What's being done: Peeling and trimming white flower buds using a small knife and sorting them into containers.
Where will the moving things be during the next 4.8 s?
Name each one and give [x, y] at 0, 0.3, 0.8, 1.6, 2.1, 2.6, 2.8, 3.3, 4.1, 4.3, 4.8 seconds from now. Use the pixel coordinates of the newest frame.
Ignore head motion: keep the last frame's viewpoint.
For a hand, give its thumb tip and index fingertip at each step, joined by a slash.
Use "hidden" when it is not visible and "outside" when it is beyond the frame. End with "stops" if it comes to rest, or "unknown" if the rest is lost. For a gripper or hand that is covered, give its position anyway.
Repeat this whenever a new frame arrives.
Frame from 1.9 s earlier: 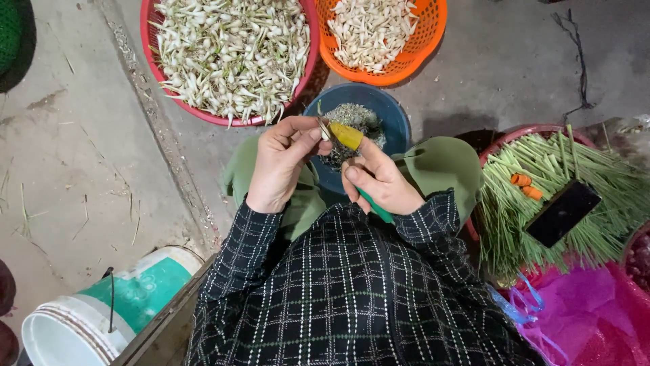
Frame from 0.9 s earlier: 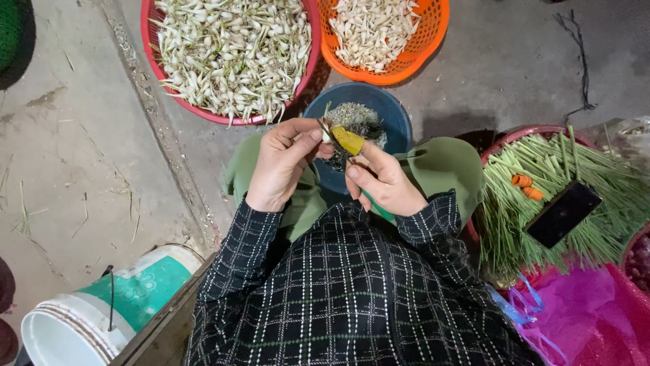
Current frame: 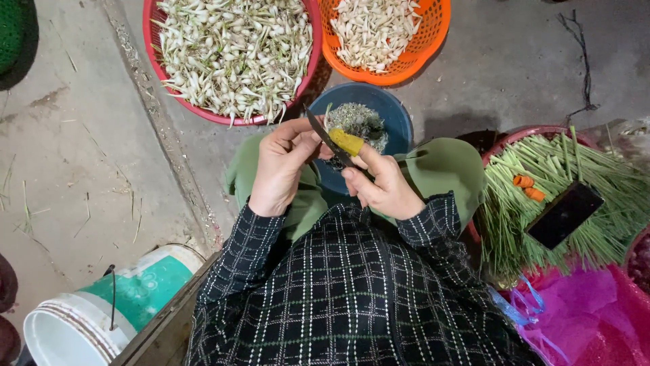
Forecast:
white flower bud: [327, 132] [326, 138] [327, 136] [327, 136] [329, 136] [322, 142] [322, 144] [324, 140] [320, 141] [317, 140] [323, 138]
left hand: [318, 134]/[321, 120] [322, 141]/[325, 124] [324, 141]/[329, 119] [323, 145]/[327, 130] [326, 148]/[330, 128] [319, 150]/[321, 133] [320, 151]/[324, 134] [324, 150]/[324, 130] [319, 147]/[319, 133] [317, 147]/[317, 135] [321, 145]/[323, 127]
right hand: [348, 170]/[335, 136] [352, 169]/[338, 138] [343, 171]/[335, 132] [345, 164]/[337, 134] [358, 159]/[351, 126] [346, 172]/[343, 139] [346, 164]/[338, 132] [354, 170]/[354, 122] [346, 167]/[344, 124] [343, 164]/[335, 134] [350, 163]/[338, 133]

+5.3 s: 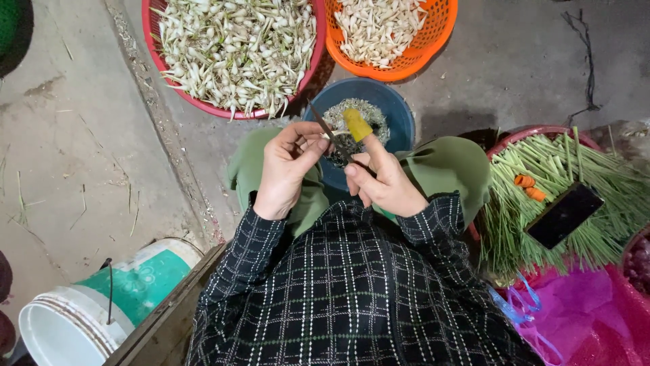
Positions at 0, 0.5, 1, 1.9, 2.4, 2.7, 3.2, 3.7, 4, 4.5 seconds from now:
left hand: [325, 142]/[323, 126] [325, 142]/[322, 125] [327, 142]/[324, 125] [326, 143]/[324, 132] [329, 146]/[324, 133] [331, 147]/[328, 137] [322, 146]/[321, 143] [324, 143]/[315, 131] [325, 140]/[317, 132] [321, 138]/[317, 125]
right hand: [348, 165]/[345, 123] [354, 163]/[341, 132] [358, 157]/[340, 129] [351, 172]/[334, 135] [355, 165]/[333, 141] [358, 169]/[336, 139] [349, 167]/[335, 134] [351, 167]/[335, 133] [353, 163]/[334, 135] [353, 158]/[331, 134]

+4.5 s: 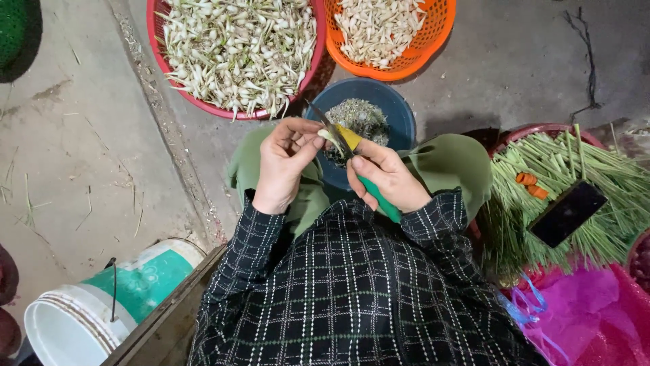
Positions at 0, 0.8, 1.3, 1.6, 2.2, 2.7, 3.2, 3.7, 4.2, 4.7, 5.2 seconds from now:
small knife with green handle: [352, 162] [353, 170] [349, 169] [356, 173] [345, 166] [367, 156] [349, 163] [363, 164] [358, 168] [343, 170] [343, 169]
white flower bud: [326, 135] [325, 145] [324, 141] [325, 152] [325, 143] [326, 151] [327, 134] [325, 136] [331, 142] stops
left hand: [322, 138]/[317, 126] [321, 139]/[321, 127] [317, 134]/[321, 125] [322, 146]/[325, 137] [321, 142]/[322, 138] [324, 148]/[330, 138] [327, 149]/[329, 132] [319, 143]/[323, 121] [322, 146]/[329, 129] [323, 146]/[328, 129] [328, 152]/[328, 127]
right hand: [353, 158]/[331, 135] [351, 168]/[334, 144] [348, 174]/[334, 143] [356, 173]/[340, 148] [347, 175]/[333, 145] [365, 156]/[354, 123] [348, 168]/[337, 141] [357, 158]/[348, 126] [354, 169]/[342, 133] [343, 176]/[333, 131] [346, 175]/[336, 133]

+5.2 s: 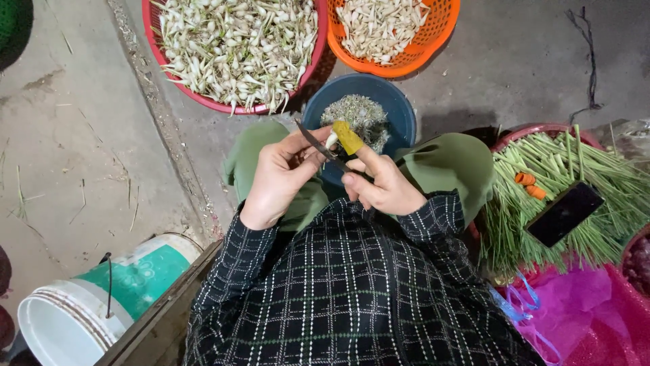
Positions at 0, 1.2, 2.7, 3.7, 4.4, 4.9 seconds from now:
small knife with green handle: [344, 168] [356, 167] [356, 165] [357, 151] [404, 118] [369, 133]
left hand: [329, 151]/[330, 125] [325, 140]/[315, 125] [334, 150]/[331, 134] [336, 144]/[336, 142] [295, 24]/[300, 26] [282, 21]/[274, 14]
right hand: [347, 174]/[337, 131] [356, 168]/[346, 125] [356, 163]/[337, 146] [360, 161]/[356, 124] [403, 116]/[408, 128] [371, 130]/[367, 96]

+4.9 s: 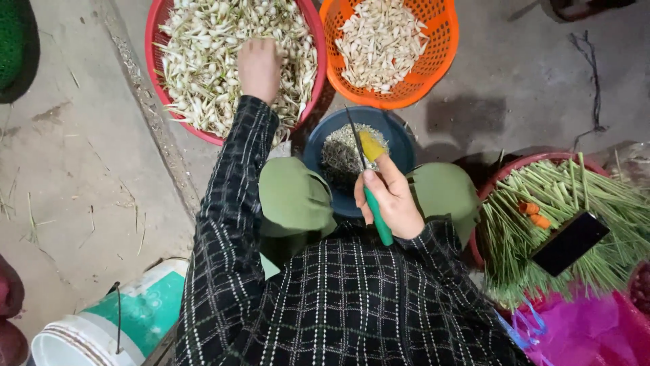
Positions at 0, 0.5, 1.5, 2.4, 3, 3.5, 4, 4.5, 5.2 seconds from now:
small knife with green handle: [367, 176] [337, 195] [337, 206] [340, 206] [343, 195] [340, 205] [370, 190] [352, 170] [336, 201]
white flower bud: hidden [312, 161] [317, 180] [320, 180] [323, 192] [321, 182] hidden hidden hidden
left hand: [282, 55]/[274, 49] [310, 167]/[309, 150] [317, 185]/[315, 174] [315, 187]/[315, 178] [322, 197]/[323, 183] [319, 187]/[318, 175] [264, 72]/[271, 75] [292, 86]/[295, 73] [295, 153]/[293, 143]
right hand: [368, 174]/[364, 139] [336, 202]/[328, 163] [339, 215]/[327, 175] [340, 214]/[328, 178] [343, 201]/[335, 165] [341, 214]/[332, 178] [365, 184]/[377, 192] [349, 174]/[347, 140] [334, 196]/[324, 158]

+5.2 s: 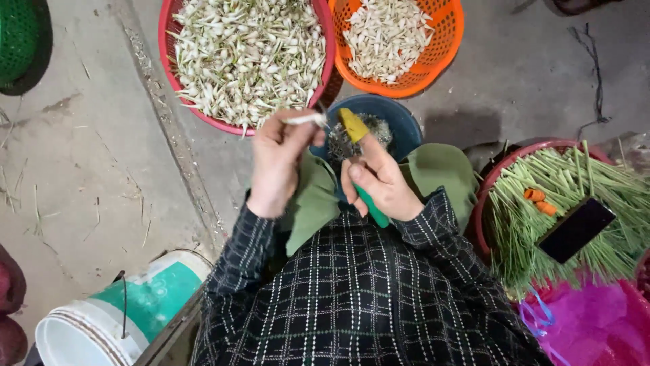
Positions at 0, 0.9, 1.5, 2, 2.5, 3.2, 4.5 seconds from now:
small knife with green handle: [353, 169] [364, 185] [366, 184] [368, 182] [366, 186] stops
white flower bud: [309, 119] [331, 153] [341, 161] [343, 147] [338, 148] [346, 152] [340, 148]
left hand: [312, 123]/[310, 115] [336, 157]/[328, 149] [349, 166]/[342, 156] [331, 159]/[339, 142] [323, 148]/[330, 144] [334, 156]/[339, 166] [321, 149]/[332, 162]
right hand: [351, 165]/[342, 124] [361, 183]/[347, 147] [364, 176]/[355, 143] [369, 175]/[360, 139] [363, 188]/[357, 145] [365, 181]/[353, 145] [360, 185]/[347, 149]

